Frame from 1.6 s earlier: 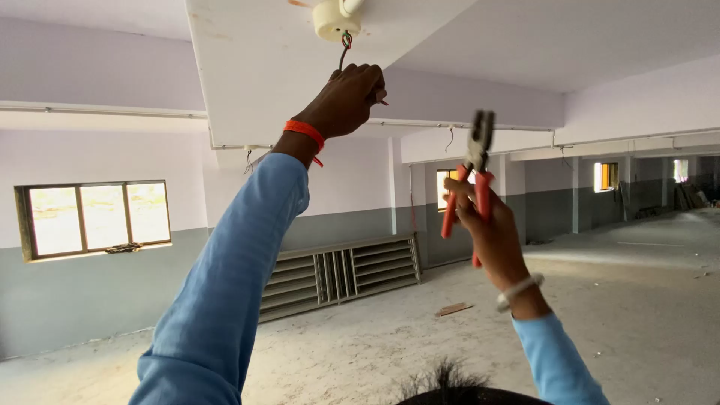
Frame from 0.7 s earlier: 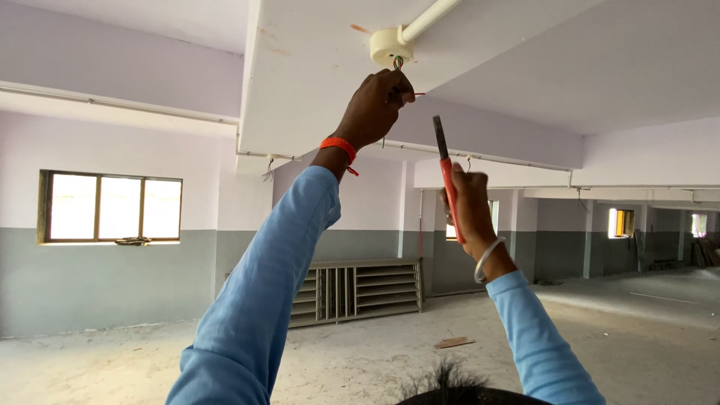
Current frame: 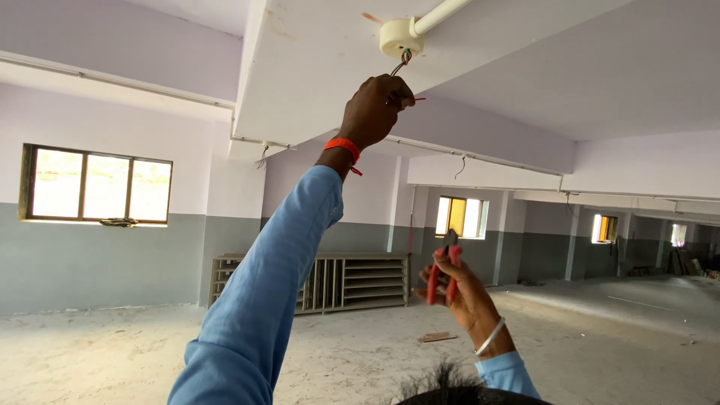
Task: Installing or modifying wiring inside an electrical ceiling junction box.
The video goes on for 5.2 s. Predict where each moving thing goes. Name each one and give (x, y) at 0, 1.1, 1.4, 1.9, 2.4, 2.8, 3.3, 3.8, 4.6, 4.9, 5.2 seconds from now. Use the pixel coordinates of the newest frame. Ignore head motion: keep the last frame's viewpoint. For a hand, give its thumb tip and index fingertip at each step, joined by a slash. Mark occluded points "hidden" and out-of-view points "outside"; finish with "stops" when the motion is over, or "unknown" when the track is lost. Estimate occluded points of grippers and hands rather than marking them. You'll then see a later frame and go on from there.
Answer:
red-handled pliers: (447, 261) (433, 145) (435, 138) (435, 133) (433, 130) (436, 128) (429, 136) (429, 134) (430, 136) (430, 134) (434, 125)
left hand: (405, 100)/(408, 104) (416, 107)/(419, 108) (419, 103)/(421, 105) (414, 104)/(419, 105) (419, 98)/(420, 99) (413, 94)/(422, 103) (431, 92)/(423, 97) (426, 90)/(417, 100) (432, 98)/(425, 97) (424, 87)/(422, 91) (424, 85)/(425, 90)
right hand: (439, 259)/(434, 256) (422, 158)/(416, 152) (419, 156)/(416, 158) (424, 151)/(435, 142) (415, 150)/(414, 148) (421, 144)/(427, 145) (406, 150)/(400, 157) (411, 161)/(403, 163) (407, 152)/(403, 154) (412, 146)/(407, 143) (413, 142)/(412, 137)

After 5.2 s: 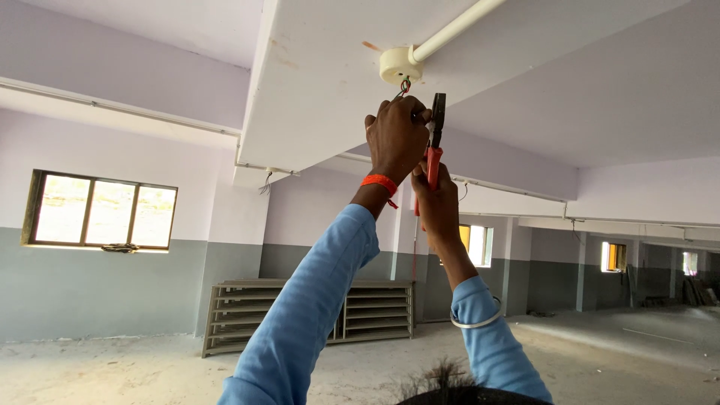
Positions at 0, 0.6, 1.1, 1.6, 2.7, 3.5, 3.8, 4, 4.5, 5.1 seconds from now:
red-handled pliers: (434, 152) (439, 144) (431, 156) (433, 160) (434, 150) (432, 154) (431, 155) (432, 159) (433, 159) (416, 264)
red and green wires: (401, 93) (400, 97) (394, 98) (394, 99) (399, 97) (396, 98) (395, 99) (396, 100) (397, 101) (383, 101)
left hand: (424, 114)/(424, 119) (430, 114)/(427, 124) (423, 120)/(417, 126) (425, 123)/(420, 129) (424, 121)/(421, 127) (421, 122)/(420, 127) (421, 122)/(418, 128) (423, 123)/(419, 130) (426, 127)/(422, 130) (390, 136)/(390, 141)
right hand: (414, 169)/(413, 164) (424, 161)/(426, 165) (414, 181)/(403, 184) (416, 182)/(405, 178) (416, 170)/(415, 178) (418, 181)/(408, 179) (415, 183)/(406, 185) (416, 181)/(406, 184) (423, 177)/(409, 184) (400, 283)/(394, 264)

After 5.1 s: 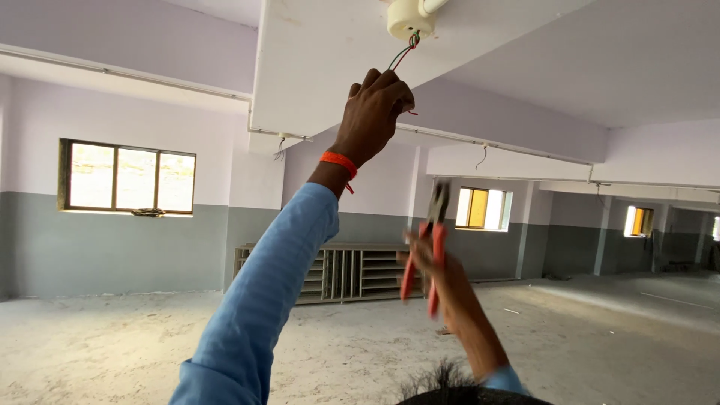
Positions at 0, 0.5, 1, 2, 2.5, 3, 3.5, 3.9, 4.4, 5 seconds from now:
red-handled pliers: (431, 236) (410, 318) (392, 393) (435, 107) (432, 112) (428, 112) (433, 111) (436, 118) (445, 152) (457, 196)
red and green wires: (399, 60) hidden hidden (413, 48) (415, 44) (412, 46) (413, 42) (421, 40) (414, 55) (402, 78)
left hand: (407, 100)/(406, 105) (407, 116)/(401, 118) (386, 99)/(388, 96) (405, 59)/(412, 62) (411, 63)/(415, 70) (416, 69)/(413, 71) (415, 76)/(413, 77) (424, 81)/(424, 76) (413, 87)/(408, 96) (381, 106)/(397, 90)

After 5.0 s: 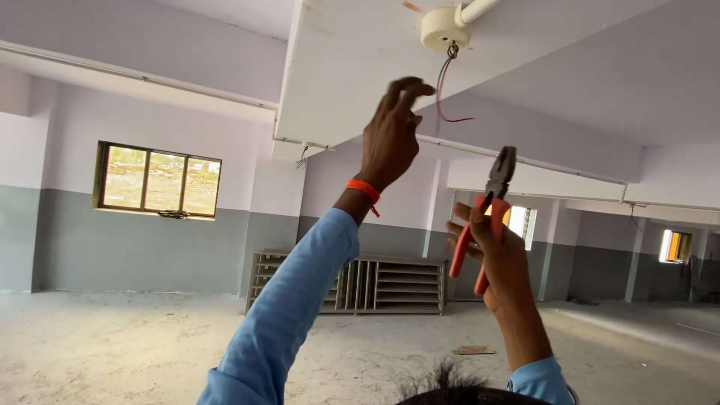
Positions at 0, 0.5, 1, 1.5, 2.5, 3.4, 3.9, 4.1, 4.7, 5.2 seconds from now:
red-handled pliers: (489, 208) (478, 228) (486, 235) (485, 155) (480, 140) (482, 131) (484, 142) (477, 138) (480, 143) (489, 131)
red and green wires: (440, 90) (445, 87) (447, 82) (448, 62) (448, 64) (448, 62) (452, 65) (447, 67) (448, 72) (457, 60)
left hand: (417, 117)/(433, 102) (420, 133)/(445, 112) (442, 121)/(437, 123) (466, 96)/(472, 101) (463, 100)/(470, 101) (462, 93)/(468, 98) (486, 104)/(484, 99) (479, 102)/(475, 100) (481, 101)/(473, 106) (482, 84)/(477, 89)
right hand: (478, 213)/(473, 205) (465, 237)/(453, 231) (476, 246)/(463, 240) (469, 166)/(470, 152) (458, 148)/(457, 153) (461, 142)/(460, 149) (460, 153)/(452, 156) (456, 158)/(447, 161) (457, 162)/(451, 166) (472, 136)/(468, 135)

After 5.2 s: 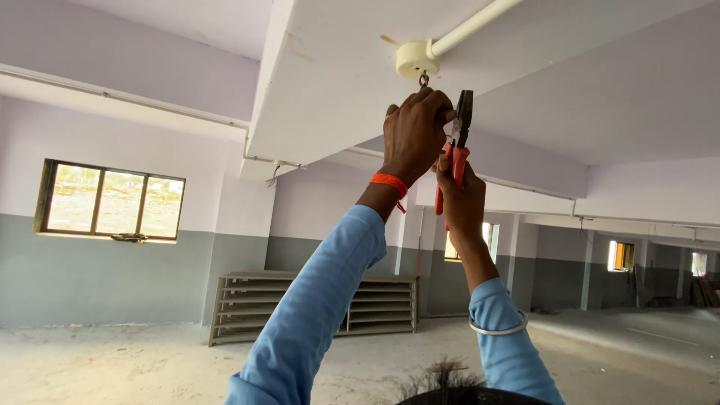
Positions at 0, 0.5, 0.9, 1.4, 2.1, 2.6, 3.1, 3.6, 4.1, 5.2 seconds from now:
red-handled pliers: (457, 152) (458, 135) (456, 140) (448, 152) (448, 155) (457, 177) (501, 270) outside outside hidden
red and green wires: (424, 85) (424, 78) (422, 84) (417, 88) (416, 91) (411, 90) (410, 105) (443, 133) stops
left hand: (449, 109)/(445, 113) (442, 102)/(441, 107) (437, 112)/(441, 113) (441, 121)/(437, 122) (440, 121)/(439, 125) (419, 119)/(418, 103) (415, 136)/(428, 130) (402, 222)/(407, 222) outside (444, 176)/(439, 163)
right hand: (442, 158)/(437, 156) (439, 148)/(444, 142) (440, 152)/(445, 157) (428, 174)/(420, 183) (429, 175)/(422, 179) (446, 165)/(437, 180) (491, 272)/(469, 269) outside outside (465, 162)/(470, 122)

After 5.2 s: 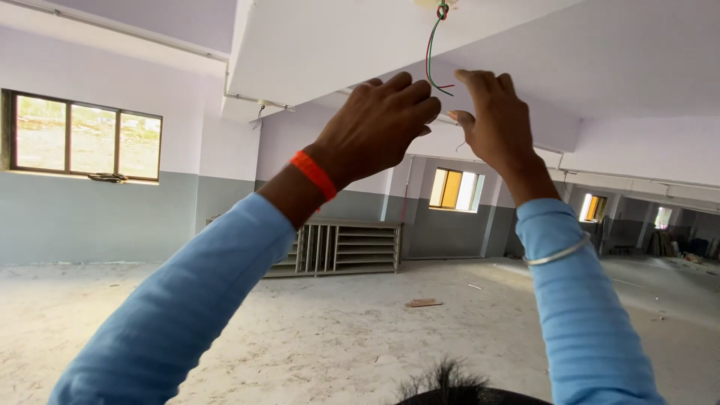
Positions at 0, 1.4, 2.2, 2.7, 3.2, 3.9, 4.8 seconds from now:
red and green wires: (430, 56) (431, 84) (417, 71) (410, 80) (414, 79) (410, 64) (412, 70)
left hand: (427, 129)/(423, 115) (431, 61)/(434, 66) (430, 73)/(424, 71) (426, 70)/(425, 77) (440, 62)/(432, 60) (427, 85)/(423, 82) (431, 68)/(424, 75)
right hand: (451, 116)/(459, 72) (467, 84)/(466, 84) (443, 90)/(449, 83) (450, 96)/(441, 79) (453, 88)/(448, 90) (432, 89)/(434, 98) (437, 89)/(437, 84)

